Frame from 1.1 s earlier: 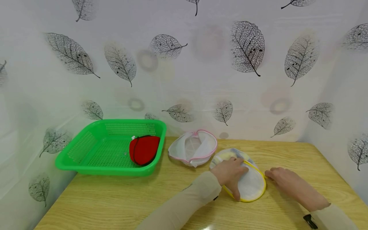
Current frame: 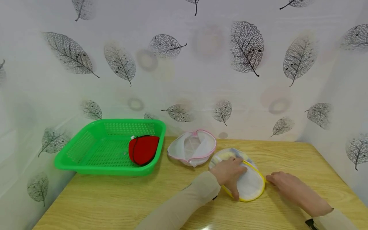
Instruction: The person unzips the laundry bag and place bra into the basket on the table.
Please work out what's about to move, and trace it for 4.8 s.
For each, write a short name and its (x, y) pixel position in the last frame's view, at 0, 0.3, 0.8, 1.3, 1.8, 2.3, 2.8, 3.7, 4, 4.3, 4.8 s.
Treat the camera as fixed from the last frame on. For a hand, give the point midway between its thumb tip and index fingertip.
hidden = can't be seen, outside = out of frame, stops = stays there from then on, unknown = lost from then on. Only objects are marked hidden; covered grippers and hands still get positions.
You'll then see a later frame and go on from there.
right hand: (271, 186) (271, 186) (271, 189) (272, 190) (266, 181) (263, 177) (263, 178) (265, 180) stops

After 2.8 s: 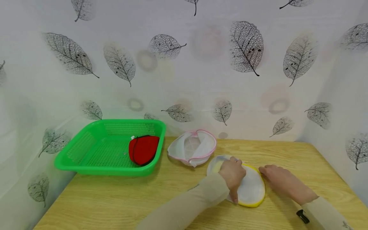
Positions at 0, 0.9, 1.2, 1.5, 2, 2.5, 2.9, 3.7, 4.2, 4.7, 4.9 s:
left hand: (239, 190) (243, 189) (243, 190) (242, 191) (242, 191) (242, 191) (243, 191) (242, 191) (246, 193) stops
right hand: (264, 178) (265, 180) (265, 181) (266, 181) (267, 182) (268, 185) (269, 185) (270, 187) (266, 182) (259, 175) (259, 175)

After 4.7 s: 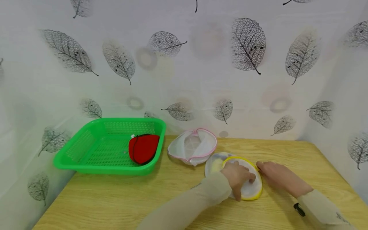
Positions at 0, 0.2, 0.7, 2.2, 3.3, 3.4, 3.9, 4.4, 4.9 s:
white mesh laundry bag with yellow trim: (235, 176) (234, 177) (235, 177) (235, 177) (235, 178) (235, 177) (237, 175) (238, 178) (237, 184)
left hand: (246, 194) (246, 193) (246, 190) (248, 187) (249, 186) (249, 186) (255, 168) (239, 155) (234, 159)
right hand: (260, 174) (260, 174) (263, 175) (260, 174) (265, 179) (265, 180) (268, 167) (264, 162) (262, 163)

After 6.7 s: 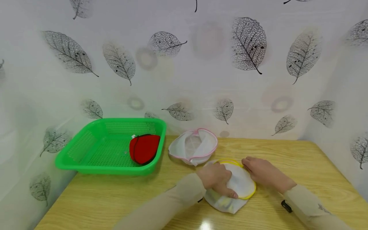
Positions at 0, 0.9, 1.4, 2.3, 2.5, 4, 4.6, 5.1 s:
right hand: (245, 169) (249, 172) (251, 174) (252, 176) (253, 176) (256, 178) (258, 179) (258, 181)

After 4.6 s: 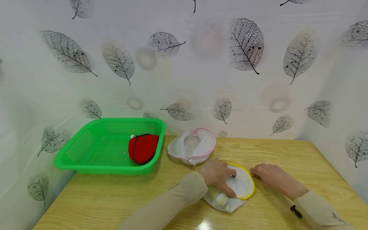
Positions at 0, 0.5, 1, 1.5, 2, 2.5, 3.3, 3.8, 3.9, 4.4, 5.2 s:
white mesh laundry bag with yellow trim: (229, 187) (229, 186) (230, 179) stops

